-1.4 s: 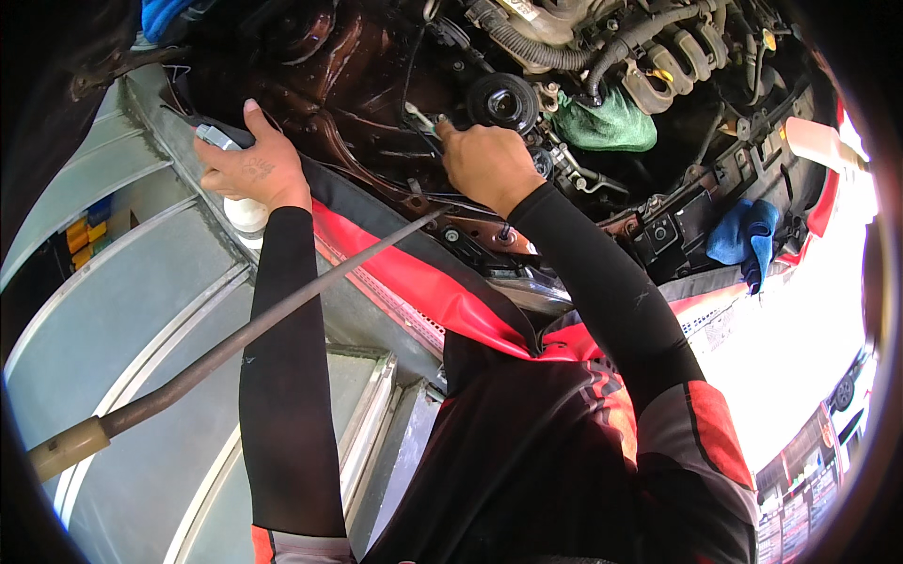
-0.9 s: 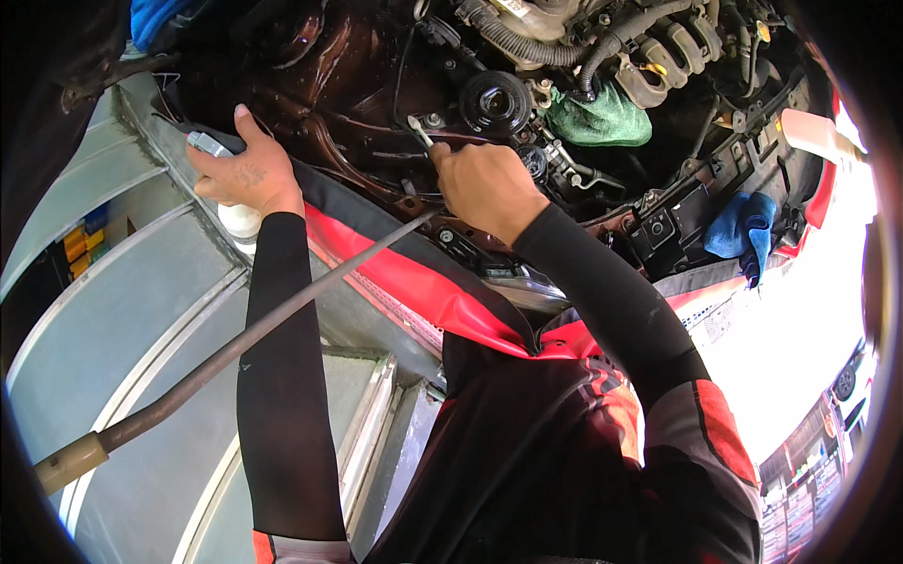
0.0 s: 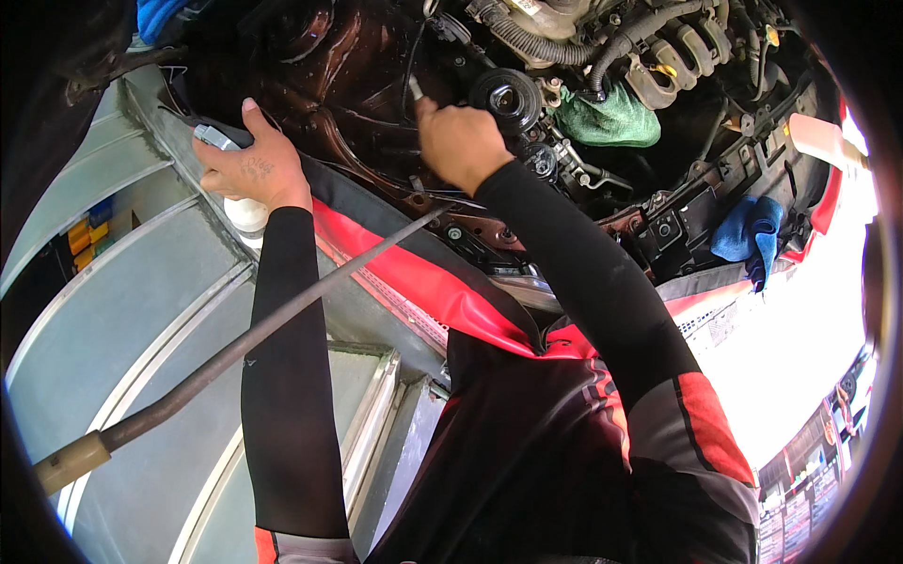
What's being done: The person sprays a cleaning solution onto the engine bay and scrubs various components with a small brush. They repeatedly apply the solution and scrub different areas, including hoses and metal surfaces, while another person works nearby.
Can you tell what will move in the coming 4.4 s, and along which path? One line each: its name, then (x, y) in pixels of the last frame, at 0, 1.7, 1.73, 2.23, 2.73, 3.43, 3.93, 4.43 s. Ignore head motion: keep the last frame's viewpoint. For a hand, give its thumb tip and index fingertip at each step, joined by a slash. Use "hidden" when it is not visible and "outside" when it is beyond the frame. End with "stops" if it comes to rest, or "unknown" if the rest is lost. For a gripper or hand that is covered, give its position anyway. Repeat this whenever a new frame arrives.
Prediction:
white spray bottle with grey trigger: (240, 202) (186, 484) (202, 485) (517, 464) (535, 350) (545, 381) (559, 388) (581, 396)
teal and white toothbrush: (420, 97) (658, 245) (657, 235) (649, 218) stops
left hand: (254, 103)/(195, 141) (152, 522)/(121, 508) (156, 526)/(124, 506) (485, 447)/(431, 405) (514, 248)/(467, 270) (532, 304)/(481, 307) (555, 314)/(512, 318) (611, 310)/(553, 308)
right hand: (431, 123)/(436, 117) (661, 282)/(664, 264) (666, 271)/(669, 253) (668, 246)/(666, 226) stops

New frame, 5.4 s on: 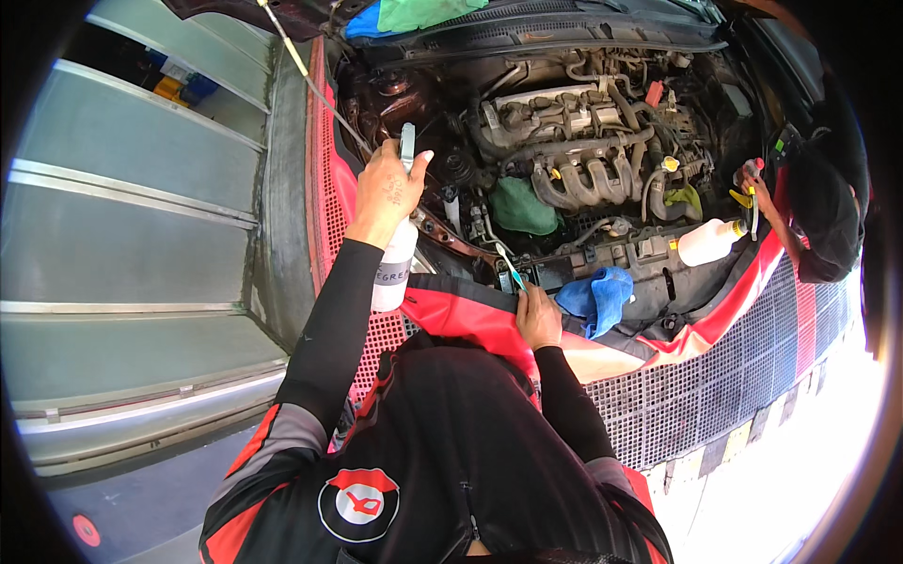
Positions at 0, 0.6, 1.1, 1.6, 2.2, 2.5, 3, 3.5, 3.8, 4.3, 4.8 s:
white spray bottle with grey trigger: (398, 243) (397, 249) (400, 262) (402, 273) (457, 232) (470, 224) (474, 225) (467, 272) (434, 297) (414, 296) (401, 302)
left hand: (428, 149)/(395, 149) (423, 162)/(396, 168) (421, 179)/(400, 183) (430, 198)/(408, 202) (498, 155)/(467, 148) (512, 147)/(475, 142) (510, 149)/(477, 146) (510, 207)/(479, 201) (472, 234)/(452, 225) (445, 224)/(422, 225) (432, 236)/(420, 234)

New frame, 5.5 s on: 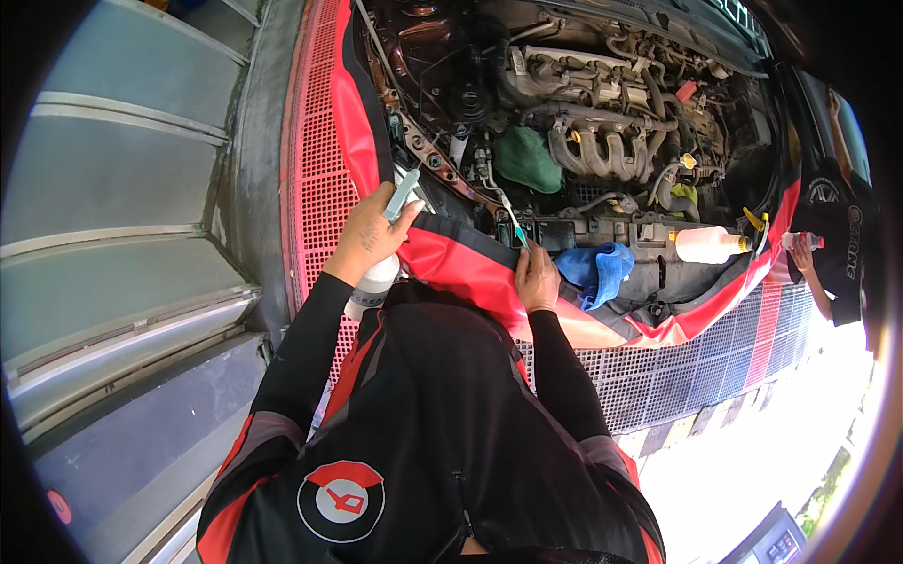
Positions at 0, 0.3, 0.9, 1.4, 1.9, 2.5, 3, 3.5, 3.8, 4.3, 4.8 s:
white spray bottle with grey trigger: (381, 265) (392, 265) (399, 264) (397, 263) (392, 262) (360, 256) (392, 274) (418, 265) (409, 273) (414, 272) (433, 262)
left hand: (420, 206)/(404, 206) (440, 214)/(422, 206) (453, 203)/(427, 197) (448, 206)/(426, 198) (437, 201)/(422, 192) (397, 191)/(389, 184) (439, 223)/(420, 212) (466, 214)/(439, 204) (460, 224)/(436, 214) (467, 223)/(442, 212) (481, 220)/(462, 201)

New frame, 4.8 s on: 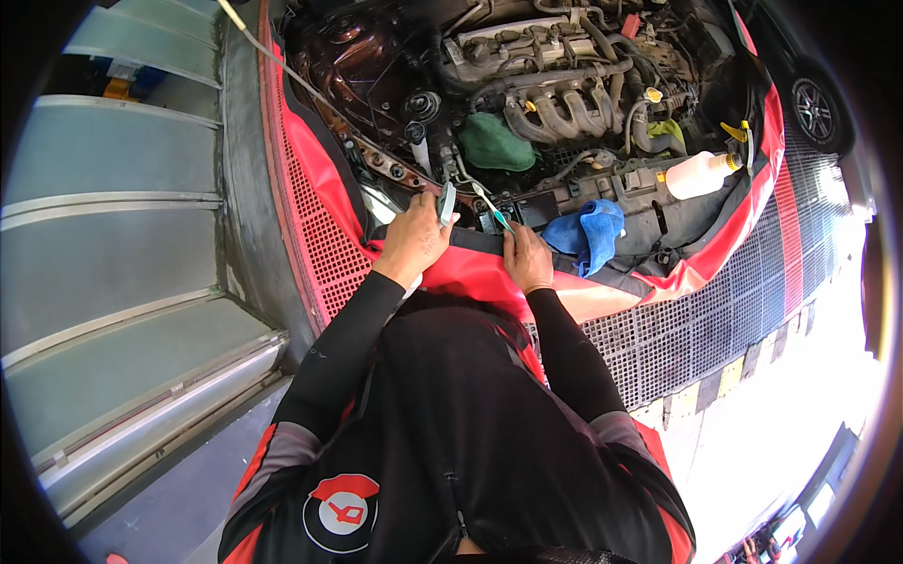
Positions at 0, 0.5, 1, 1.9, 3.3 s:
white spray bottle with grey trigger: (419, 268) (410, 277) (382, 283) (362, 302) (516, 277)
teal and white toothbrush: (498, 214) (498, 212) (499, 212) (452, 228) hidden
left hand: (453, 215)/(432, 202) (444, 227)/(423, 221) (418, 225)/(400, 220) (368, 288)/(356, 250) (430, 291)/(396, 218)
right hand: (508, 234)/(509, 226) (508, 234)/(511, 226) (510, 234)/(512, 226) (450, 257)/(461, 250) (539, 227)/(524, 205)

